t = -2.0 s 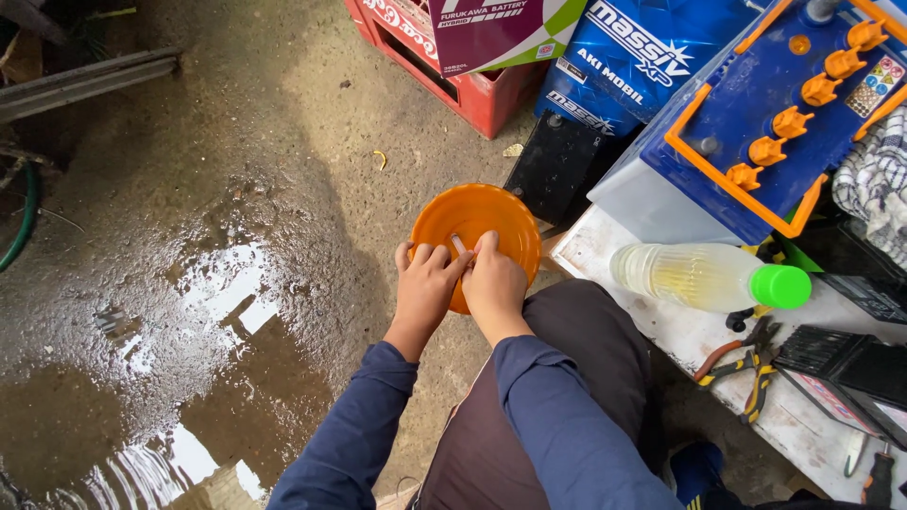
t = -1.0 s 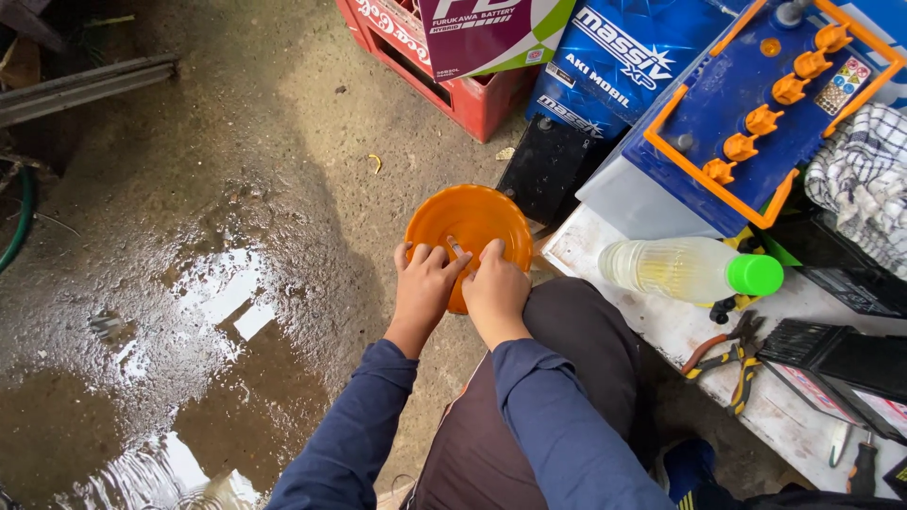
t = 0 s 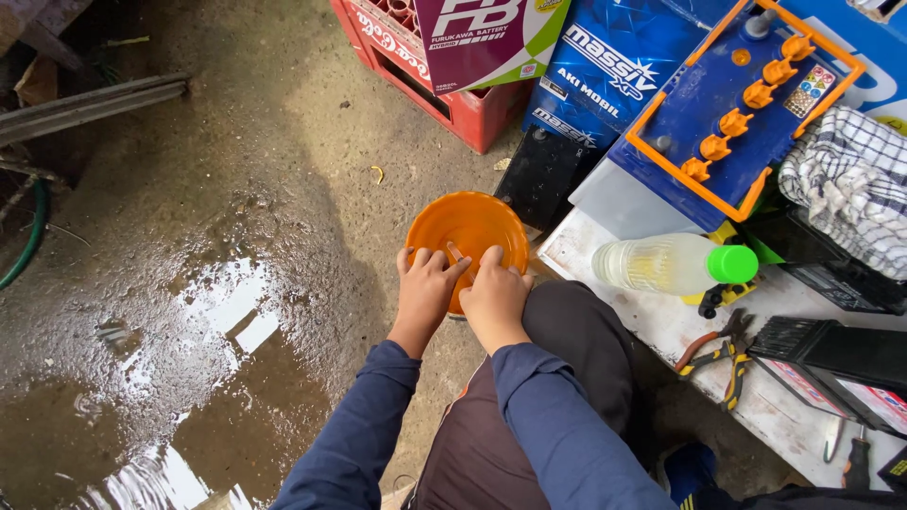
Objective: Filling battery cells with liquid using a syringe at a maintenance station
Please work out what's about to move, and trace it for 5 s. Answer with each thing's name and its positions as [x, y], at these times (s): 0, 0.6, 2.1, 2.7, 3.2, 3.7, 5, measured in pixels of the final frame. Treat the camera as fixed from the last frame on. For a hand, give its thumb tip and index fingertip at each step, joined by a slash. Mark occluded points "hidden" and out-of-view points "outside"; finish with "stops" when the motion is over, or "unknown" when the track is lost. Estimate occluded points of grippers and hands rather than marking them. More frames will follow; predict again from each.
clear plastic syringe: [459, 259] [471, 266] [499, 241] [592, 280] outside outside outside
left hand: [453, 269]/[464, 264] [459, 271]/[457, 250] [511, 267]/[490, 226] [507, 282]/[539, 251] [747, 370]/[813, 368] outside outside
right hand: [476, 285]/[484, 266] [479, 290]/[486, 266] [499, 263]/[499, 226] [564, 289]/[585, 266] outside outside outside

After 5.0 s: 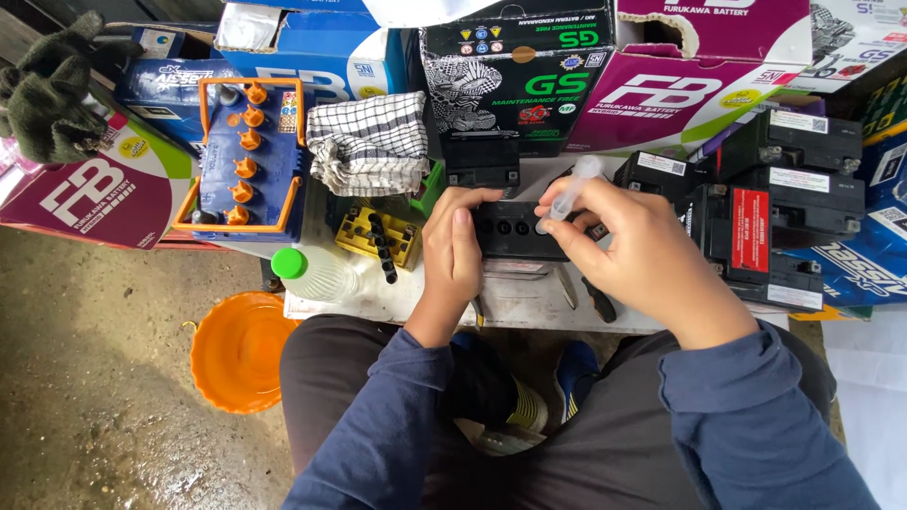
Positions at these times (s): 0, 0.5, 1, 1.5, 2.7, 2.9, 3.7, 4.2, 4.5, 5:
right hand: [551, 224]/[544, 200] [544, 232]/[550, 207] [555, 228]/[570, 153] [560, 221]/[579, 147] [562, 219]/[575, 157] [562, 219]/[573, 160] [560, 218]/[571, 161] stops

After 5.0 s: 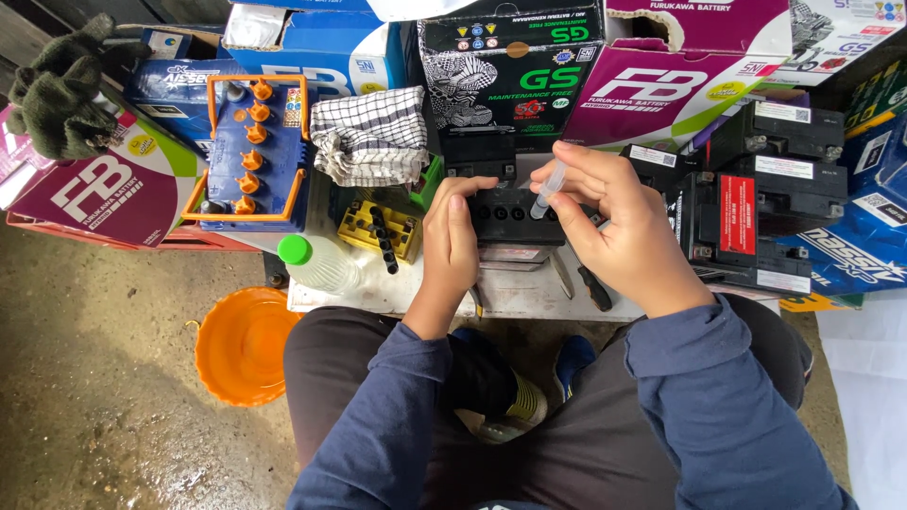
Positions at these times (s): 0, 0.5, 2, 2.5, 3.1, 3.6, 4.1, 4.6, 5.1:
right hand: [552, 201]/[559, 151] [552, 201]/[559, 154] [550, 201]/[552, 161] [550, 200]/[552, 163] [550, 200]/[550, 167] [550, 200]/[549, 169] stops

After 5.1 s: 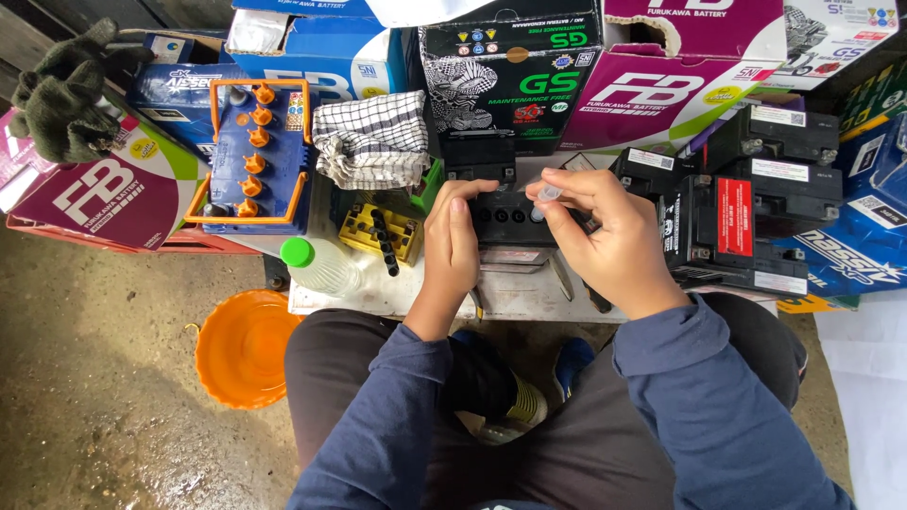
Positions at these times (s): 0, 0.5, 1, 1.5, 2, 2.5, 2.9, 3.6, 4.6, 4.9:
clear plastic syringe: [546, 200] [551, 195] [557, 184] [436, 281] [274, 411] [243, 390] [274, 344] [259, 338] stops
left hand: [450, 200]/[494, 184] [450, 200]/[494, 184] [455, 203]/[479, 169] [431, 309]/[400, 269] [284, 400]/[263, 390] [232, 407]/[220, 392] [236, 386]/[229, 372] [268, 353]/[265, 337] [256, 350]/[259, 345] [258, 349]/[258, 343]
right hand: [544, 201]/[544, 176] [555, 194]/[554, 166] [560, 182]/[566, 133] [438, 285]/[423, 270] [279, 431]/[259, 419] [257, 404]/[251, 400] [278, 360]/[283, 355] [270, 348]/[278, 341] [270, 346]/[275, 326] [267, 346]/[271, 328]

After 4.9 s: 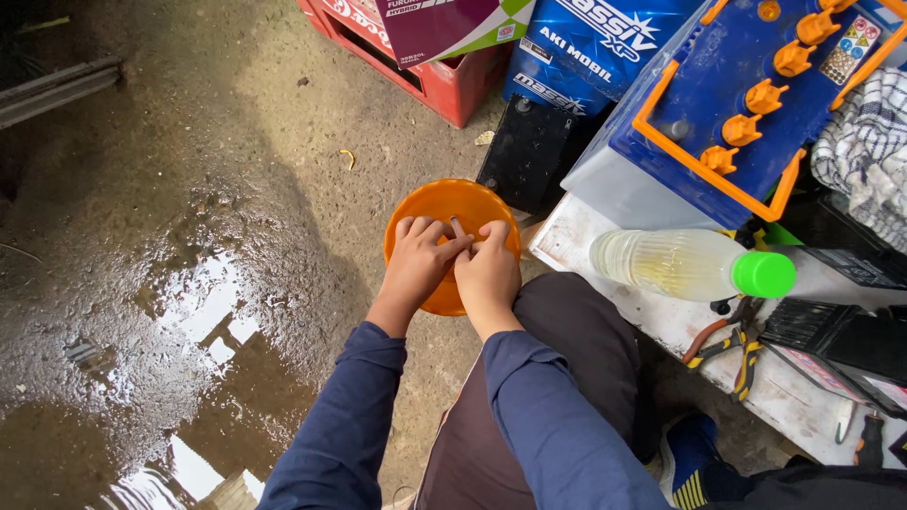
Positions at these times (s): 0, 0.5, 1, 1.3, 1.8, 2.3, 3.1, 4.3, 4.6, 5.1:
clear plastic syringe: [462, 237] [462, 235] [462, 234] [462, 234] [464, 236] [463, 238] [464, 243] [474, 244] [466, 255] [458, 251]
right hand: [470, 252]/[484, 235] [471, 250]/[481, 232] [469, 251]/[480, 227] [468, 251]/[479, 231] [468, 255]/[481, 236] [467, 260]/[480, 241] [470, 267]/[482, 248] [467, 274]/[481, 251] [468, 275]/[481, 251] [470, 289]/[481, 262]

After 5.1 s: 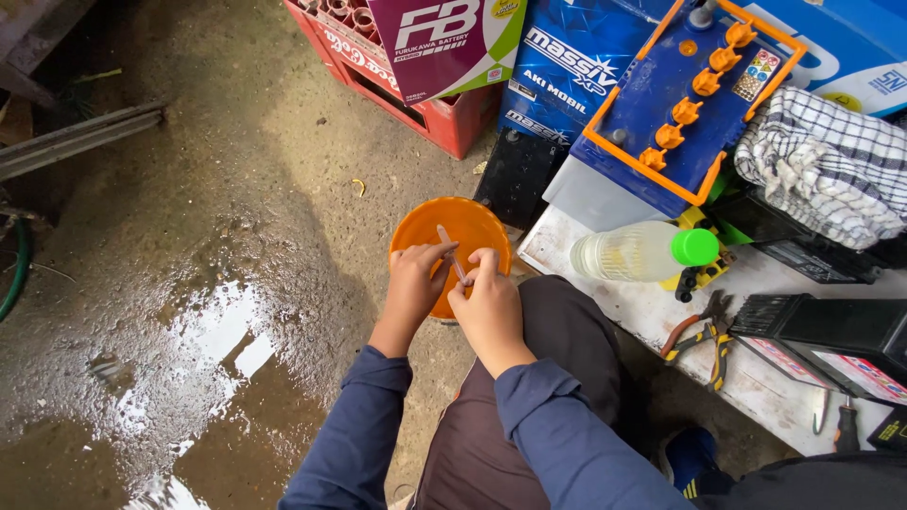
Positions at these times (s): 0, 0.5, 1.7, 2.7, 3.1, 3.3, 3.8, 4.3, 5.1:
clear plastic syringe: [453, 256] [453, 257] [600, 294] outside outside outside outside outside outside
left hand: [448, 262]/[457, 248] [451, 263]/[457, 245] [474, 278]/[487, 241] outside outside outside outside stops
right hand: [464, 289]/[474, 264] [482, 290]/[474, 237] [572, 300]/[579, 274] outside outside outside outside outside outside

